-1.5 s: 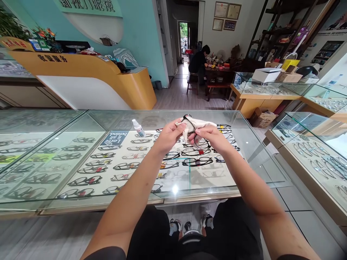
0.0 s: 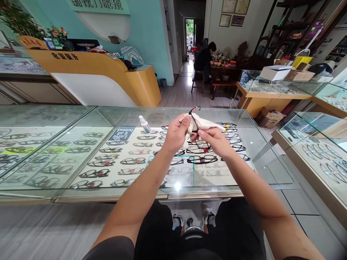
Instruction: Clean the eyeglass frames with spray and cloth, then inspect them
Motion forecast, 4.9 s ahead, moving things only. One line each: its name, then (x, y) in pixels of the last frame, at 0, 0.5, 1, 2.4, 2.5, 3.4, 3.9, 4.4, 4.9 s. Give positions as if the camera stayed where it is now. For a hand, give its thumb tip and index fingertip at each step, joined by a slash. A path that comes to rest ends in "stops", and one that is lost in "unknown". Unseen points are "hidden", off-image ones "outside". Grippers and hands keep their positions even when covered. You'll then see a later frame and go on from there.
black-framed eyeglasses with tag: (195, 131) (193, 132) (193, 133) (210, 137) (205, 143) (197, 122) (200, 124) stops
white cleaning cloth: (197, 123) (196, 124) (197, 126) (190, 156) (190, 158) (200, 144) (202, 142) (198, 143) (201, 145)
left hand: (191, 117)/(191, 125) (190, 115)/(191, 125) (192, 116)/(190, 124) (194, 133)/(192, 140) (195, 138)/(193, 146) (202, 141)/(203, 130) (200, 128)/(203, 128) (201, 127)/(201, 129) (205, 138)/(204, 130)
right hand: (197, 131)/(192, 142) (196, 131)/(190, 142) (194, 133)/(188, 144) (212, 141)/(212, 143) (211, 141)/(210, 144) (198, 122)/(195, 125) (201, 123)/(199, 127) stops

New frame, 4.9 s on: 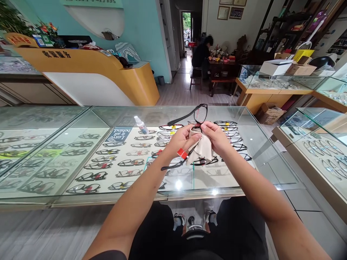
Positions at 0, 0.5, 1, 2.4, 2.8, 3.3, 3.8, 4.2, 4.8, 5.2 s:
black-framed eyeglasses with tag: (199, 125) (201, 124) (200, 124) (209, 118) (225, 111) (201, 124) (203, 123) stops
white cleaning cloth: (200, 147) (201, 146) (196, 149) (192, 144) (196, 129) (204, 142) (201, 141) (203, 142) (205, 144) (202, 143)
left hand: (205, 139)/(204, 130) (200, 130)/(203, 130) (204, 131)/(196, 139) (193, 123)/(192, 130) (192, 121)/(195, 130) (207, 133)/(200, 143) (206, 132)/(205, 134) (209, 137)/(208, 130) (203, 133)/(205, 136) (204, 136)/(203, 134)
right hand: (201, 125)/(199, 129) (203, 124)/(199, 125) (201, 125)/(200, 127) (212, 120)/(206, 119) (224, 113)/(226, 118) (202, 126)/(206, 131) (204, 125)/(205, 130) (206, 121)/(205, 126) (206, 123)/(206, 126) (204, 125)/(205, 128)

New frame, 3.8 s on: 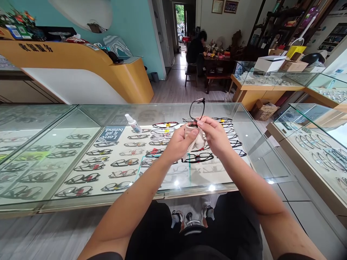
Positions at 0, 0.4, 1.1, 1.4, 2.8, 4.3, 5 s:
left hand: (199, 129)/(199, 131) (202, 134)/(202, 127) (197, 130)/(199, 133) (198, 133)/(197, 131) (201, 139)/(201, 131) (202, 136)/(201, 130) (199, 132)/(199, 129)
right hand: (197, 122)/(198, 127) (199, 118)/(199, 123) (200, 120)/(200, 123) (198, 122)/(199, 126) (200, 121)/(197, 124) (200, 122)/(198, 131) (201, 123)/(200, 135)

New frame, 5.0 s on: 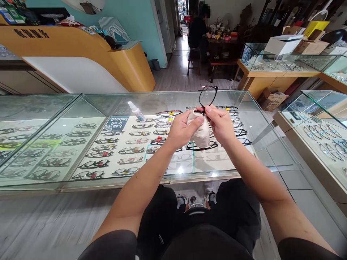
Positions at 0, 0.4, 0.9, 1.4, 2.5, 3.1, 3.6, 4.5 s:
black-framed eyeglasses with tag: (205, 107) (211, 103) (228, 101) (189, 138) (197, 124) stops
white cleaning cloth: (200, 130) (201, 121) (190, 127) (184, 144) (184, 124) (188, 123) (188, 125) (187, 128)
left hand: (204, 118)/(203, 116) (197, 110)/(198, 121) (191, 108)/(190, 119) (193, 120)/(189, 129) (192, 114)/(188, 119) (195, 120)/(192, 118) (201, 121)/(196, 121) (198, 118)/(190, 121)
right hand: (206, 108)/(205, 122) (212, 102)/(208, 107) (217, 113)/(210, 109) (192, 138)/(182, 138) (197, 121)/(197, 125) stops

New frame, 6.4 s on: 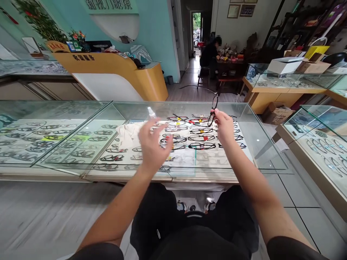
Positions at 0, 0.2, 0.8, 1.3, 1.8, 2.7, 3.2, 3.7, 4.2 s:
black-framed eyeglasses with tag: (214, 110) (213, 117) (211, 110) (212, 101) (216, 60) (207, 62) (203, 63) (195, 63) (195, 66)
left hand: (170, 136)/(165, 124) (201, 138)/(205, 134) (188, 105)/(188, 101) (188, 97)/(187, 94) (185, 59)/(185, 57) (195, 78)/(181, 55) (194, 74)/(180, 59) (190, 71)/(172, 55) (193, 73)/(173, 53)
right hand: (215, 110)/(211, 112) (215, 116)/(210, 118) (190, 140)/(197, 116) unknown

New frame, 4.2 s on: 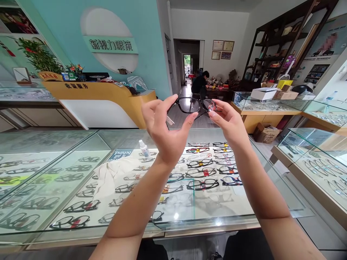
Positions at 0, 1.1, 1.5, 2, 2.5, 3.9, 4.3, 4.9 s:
left hand: (197, 113)/(176, 97) (190, 110)/(174, 94) (194, 116)/(173, 99) (193, 113)/(175, 98) (192, 112)/(180, 101) (198, 117)/(177, 101) (198, 117)/(179, 100) (196, 114)/(177, 99)
right hand: (208, 113)/(210, 101) (214, 111)/(223, 89) (214, 112)/(220, 94) (213, 111)/(223, 96) (212, 112)/(224, 97) (210, 112)/(213, 103) stops

